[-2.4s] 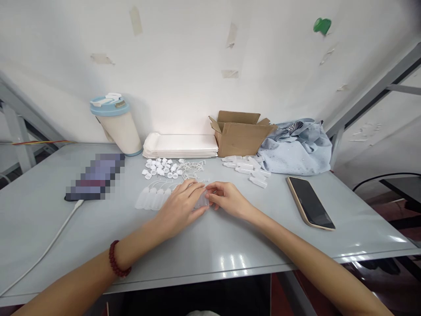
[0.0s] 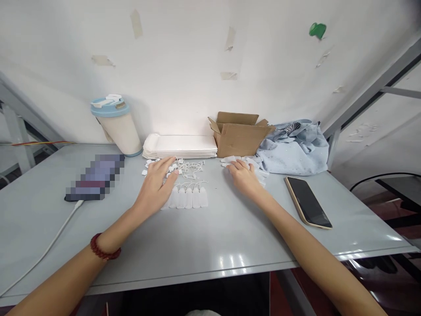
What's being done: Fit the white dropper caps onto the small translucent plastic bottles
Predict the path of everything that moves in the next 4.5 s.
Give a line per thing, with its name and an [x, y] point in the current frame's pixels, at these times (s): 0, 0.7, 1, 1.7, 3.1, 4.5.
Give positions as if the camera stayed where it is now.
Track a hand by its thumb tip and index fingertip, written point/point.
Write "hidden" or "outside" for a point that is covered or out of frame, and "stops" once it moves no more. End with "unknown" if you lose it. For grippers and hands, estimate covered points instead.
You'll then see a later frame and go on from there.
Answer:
small translucent plastic bottle: [229, 169] [219, 174] [205, 181] [206, 180] [209, 181] [204, 189]
white dropper cap with thin tube: hidden hidden [195, 176] [201, 178] [209, 175] [206, 183]
left hand: [177, 170]/[177, 158] [189, 181]/[191, 169] [195, 190]/[197, 174] [198, 198]/[205, 178] [202, 205]/[211, 188] [205, 200]/[209, 182]
right hand: [236, 172]/[227, 169] [224, 176]/[222, 175] [211, 187]/[211, 183] [211, 186]/[208, 176] [209, 186]/[208, 177] [206, 191]/[206, 183]

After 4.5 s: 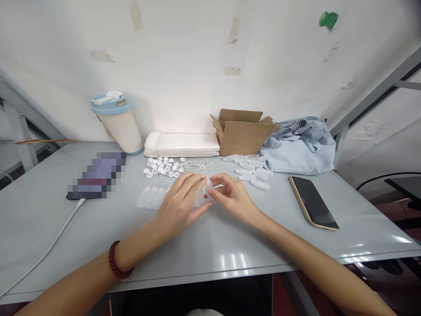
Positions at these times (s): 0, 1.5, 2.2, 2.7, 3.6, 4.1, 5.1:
small translucent plastic bottle: [207, 189] [210, 197] [215, 197] stops
small translucent plastic bottle: hidden hidden hidden hidden [242, 178] [235, 173] [224, 175]
left hand: [208, 200]/[211, 182] [212, 203]/[213, 190] [189, 182]/[191, 180] [188, 181]/[190, 179] [183, 171]/[186, 162] [186, 171]/[191, 167] [173, 159]/[188, 168]
right hand: [208, 190]/[208, 183] [217, 189]/[212, 193] [222, 187]/[218, 190] [235, 177]/[228, 175] [254, 178]/[244, 177] [239, 176]/[233, 171] [228, 180]/[222, 173]

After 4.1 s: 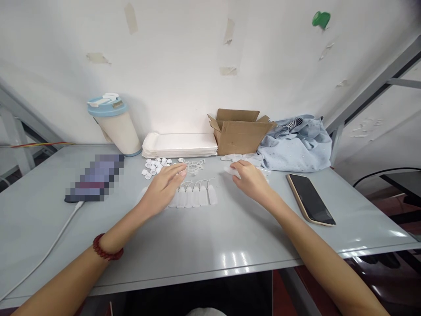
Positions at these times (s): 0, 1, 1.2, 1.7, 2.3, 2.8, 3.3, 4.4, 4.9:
small translucent plastic bottle: [234, 172] [222, 175] [217, 178] [207, 186] [209, 182] [211, 180] [213, 178] [218, 185] [218, 188]
white dropper cap with thin tube: hidden [185, 172] [185, 169] [201, 182] [205, 177] [208, 175] [212, 173] [218, 179] [217, 181]
left hand: [185, 171]/[189, 167] [171, 160]/[187, 169] [180, 165]/[188, 169] [201, 190]/[206, 177] [203, 200]/[209, 178] [207, 209]/[214, 179] [207, 207]/[217, 183] [218, 194]/[221, 182] [203, 181]/[200, 172]
right hand: [238, 175]/[232, 170] [226, 180]/[220, 173] [220, 184]/[215, 178] [210, 193]/[205, 186] [210, 189]/[208, 180] [212, 187]/[207, 173] [213, 185]/[210, 174] [218, 185]/[217, 184] [222, 189]/[219, 191]

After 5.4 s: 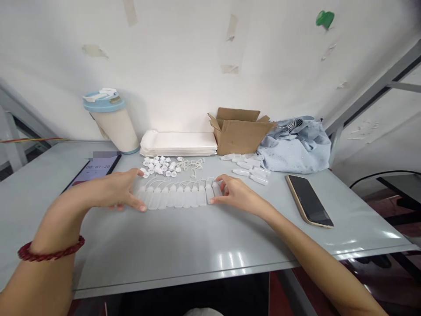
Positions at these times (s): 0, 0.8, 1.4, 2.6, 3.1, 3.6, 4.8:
small translucent plastic bottle: hidden hidden hidden hidden [236, 170] [234, 170] [210, 179]
left hand: [146, 201]/[144, 176] [158, 202]/[147, 183] unknown
right hand: [211, 201]/[215, 183] [207, 205]/[212, 179] [200, 207]/[212, 175] [222, 170]/[230, 160] [244, 175]/[238, 170] [239, 174]/[234, 171] [210, 187]/[209, 178]

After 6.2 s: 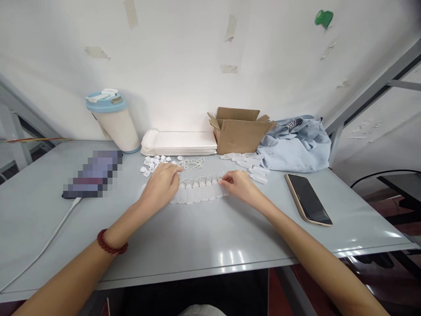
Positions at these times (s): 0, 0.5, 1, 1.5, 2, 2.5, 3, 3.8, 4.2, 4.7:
small translucent plastic bottle: hidden hidden hidden [224, 163] [223, 164] [222, 163] [219, 165] [215, 166] [213, 169] [209, 175]
white dropper cap with thin tube: hidden hidden hidden [185, 165] [179, 164] [179, 163] [179, 161] [182, 162] [185, 168] [188, 176]
left hand: [176, 174]/[185, 172] [177, 174]/[184, 171] [192, 175]/[188, 174] [189, 168]/[189, 165] [178, 156]/[185, 156] [180, 157]/[184, 153] [176, 156]/[188, 151] [187, 165]/[192, 152] [195, 180]/[204, 169] [199, 185]/[206, 175]
right hand: [221, 181]/[222, 187] [237, 164]/[233, 162] [230, 166]/[227, 161] [228, 168]/[227, 169] [228, 169]/[225, 171] [230, 166]/[226, 168] [224, 169]/[223, 170] [221, 172]/[220, 173] [219, 174]/[218, 175] [214, 180]/[213, 180]

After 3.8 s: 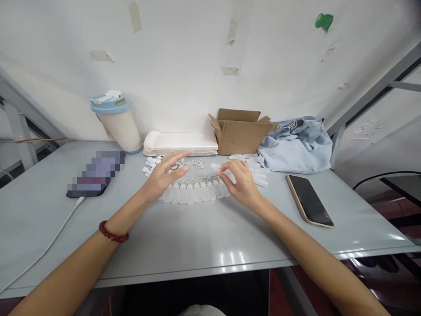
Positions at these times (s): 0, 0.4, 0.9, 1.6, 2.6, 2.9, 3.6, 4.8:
small translucent plastic bottle: [216, 167] [215, 169] [210, 175] [207, 183] [208, 184] [209, 181] [205, 190] [139, 228]
white dropper cap with thin tube: [184, 162] [187, 168] [190, 176] [197, 181] [201, 179] [204, 179] [207, 182] [144, 211]
left hand: [189, 165]/[194, 153] [197, 180]/[205, 170] [201, 185]/[208, 175] [202, 181]/[201, 179] [206, 184]/[204, 178] [202, 181]/[199, 169] [207, 196]/[215, 179] [137, 232]/[152, 214]
right hand: [222, 172]/[221, 174] [220, 175]/[219, 175] [216, 181]/[215, 180] [209, 193]/[208, 187] [211, 192]/[200, 173] [211, 188]/[204, 175] [208, 184]/[205, 183] [220, 170]/[218, 178]

